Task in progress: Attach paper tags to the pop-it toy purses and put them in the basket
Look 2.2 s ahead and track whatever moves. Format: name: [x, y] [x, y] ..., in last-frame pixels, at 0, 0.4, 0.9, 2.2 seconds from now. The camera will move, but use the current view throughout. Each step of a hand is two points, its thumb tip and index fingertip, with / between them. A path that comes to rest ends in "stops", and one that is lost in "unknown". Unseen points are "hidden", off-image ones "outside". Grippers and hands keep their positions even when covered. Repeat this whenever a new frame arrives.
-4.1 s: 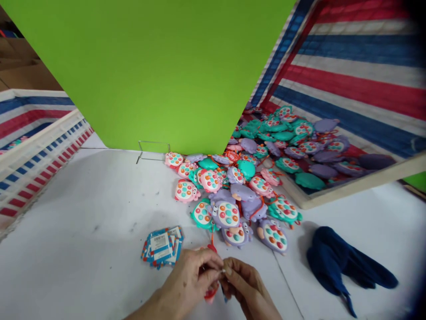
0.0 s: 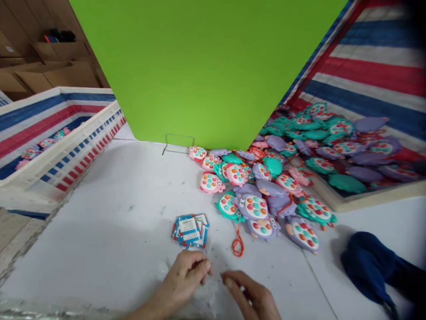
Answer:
bundle of clear plastic tag fasteners: [198, 291] [197, 290] [192, 281] [192, 281]
left hand: [212, 261]/[212, 280] [210, 271]/[215, 290] [184, 237]/[189, 220] [190, 236]/[190, 244]
right hand: [226, 272]/[218, 273] [213, 248]/[210, 258] [224, 250]/[223, 253] [196, 235]/[200, 249]

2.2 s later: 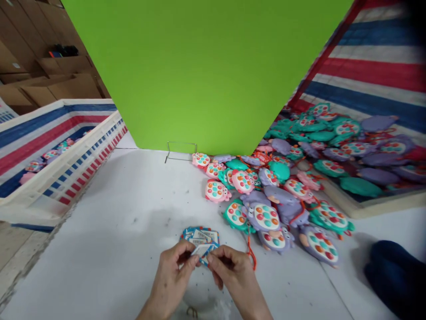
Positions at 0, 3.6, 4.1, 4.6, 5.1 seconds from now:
purple pop-it toy purse: [278, 196] [292, 306] [286, 309] stops
blue and white paper tag: [202, 252] outside outside [319, 315] [318, 306]
left hand: [200, 255]/[200, 263] [281, 260]/[279, 267] [269, 267]/[275, 290] [269, 282]/[270, 286] [271, 281]/[276, 284]
right hand: [206, 253]/[211, 268] [315, 292]/[310, 312] [294, 292]/[296, 309] [299, 277]/[293, 288] [284, 270]/[282, 282]

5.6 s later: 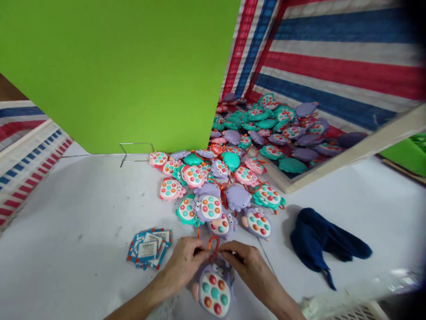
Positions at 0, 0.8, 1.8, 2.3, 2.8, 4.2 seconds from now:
blue and white paper tag: [232, 274] [231, 261] [217, 261] hidden hidden hidden
left hand: [208, 253]/[212, 262] [198, 251]/[199, 263] [213, 244]/[213, 251] [212, 245]/[209, 253] [212, 251]/[212, 259] [206, 260]/[214, 267]
right hand: [224, 253]/[218, 259] [253, 271]/[236, 267] [229, 247]/[218, 235] [219, 249]/[217, 240] [211, 249]/[212, 258] [208, 264]/[213, 276]

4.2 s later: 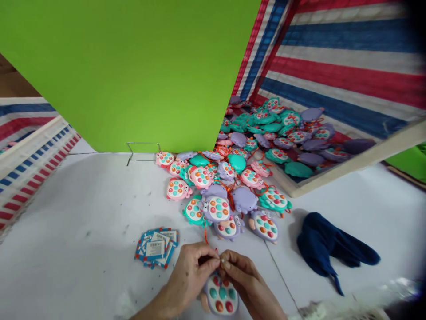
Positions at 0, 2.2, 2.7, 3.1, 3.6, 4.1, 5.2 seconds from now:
bundle of clear plastic tag fasteners: hidden outside [168, 311] [171, 303] [176, 287] [176, 296] [175, 291]
left hand: [217, 261]/[225, 268] outside/[142, 308] [151, 318]/outside [155, 313]/[160, 319] [163, 303]/[170, 304] [177, 291]/[181, 311] [149, 256]/[152, 259]
right hand: [221, 264]/[225, 276] [190, 316]/[189, 318] [185, 308]/[174, 296] [184, 301]/[175, 300] [229, 271]/[229, 269] [187, 295]/[182, 293] [171, 277]/[177, 288]

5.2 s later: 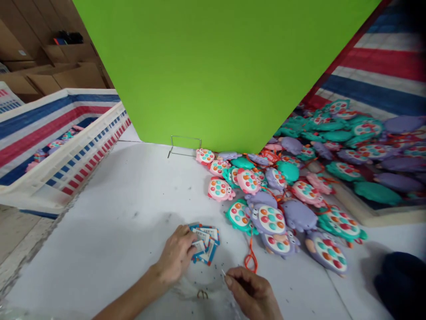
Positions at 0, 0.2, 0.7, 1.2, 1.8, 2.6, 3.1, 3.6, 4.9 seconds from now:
blue and white paper tag: [198, 248] [197, 250] [208, 260] [217, 271] [224, 295] outside outside [286, 315] [248, 245]
left hand: [195, 247]/[198, 251] [197, 246]/[194, 255] [208, 259]/[202, 268] [215, 278]/[216, 285] [224, 284]/[231, 292] [247, 308]/[251, 315] [251, 232]/[254, 230] [253, 224]/[258, 232] [257, 224]/[251, 224]
right hand: [224, 276]/[226, 288] [221, 269]/[229, 287] [216, 264]/[225, 284] [221, 266]/[228, 284] [228, 288]/[234, 301] [261, 292]/[258, 316] [283, 299]/[279, 318] [282, 285]/[280, 306] [253, 228]/[245, 236]

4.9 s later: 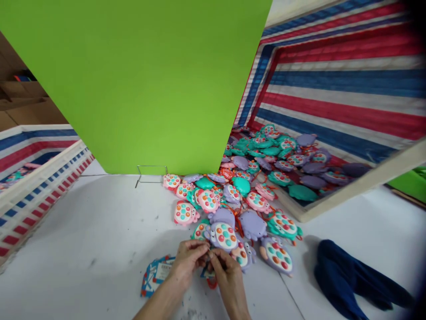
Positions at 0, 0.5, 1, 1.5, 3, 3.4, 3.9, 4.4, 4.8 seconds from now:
blue and white paper tag: [208, 271] [207, 264] [209, 268] [208, 269] [215, 265] [218, 269] [220, 269] hidden hidden
left hand: [211, 247]/[210, 247] [211, 245]/[211, 248] [209, 243]/[210, 251] [205, 242]/[207, 251] [215, 248]/[214, 259] [218, 251]/[216, 262] [220, 253]/[221, 262] [221, 259]/[226, 266] [221, 257]/[226, 267]
right hand: [210, 251]/[206, 262] [211, 254]/[208, 261] [212, 248]/[208, 256] [207, 249]/[206, 258] [230, 274]/[231, 288] [238, 262]/[237, 260] [232, 253]/[231, 250] [226, 256]/[226, 255] [228, 254]/[224, 259]

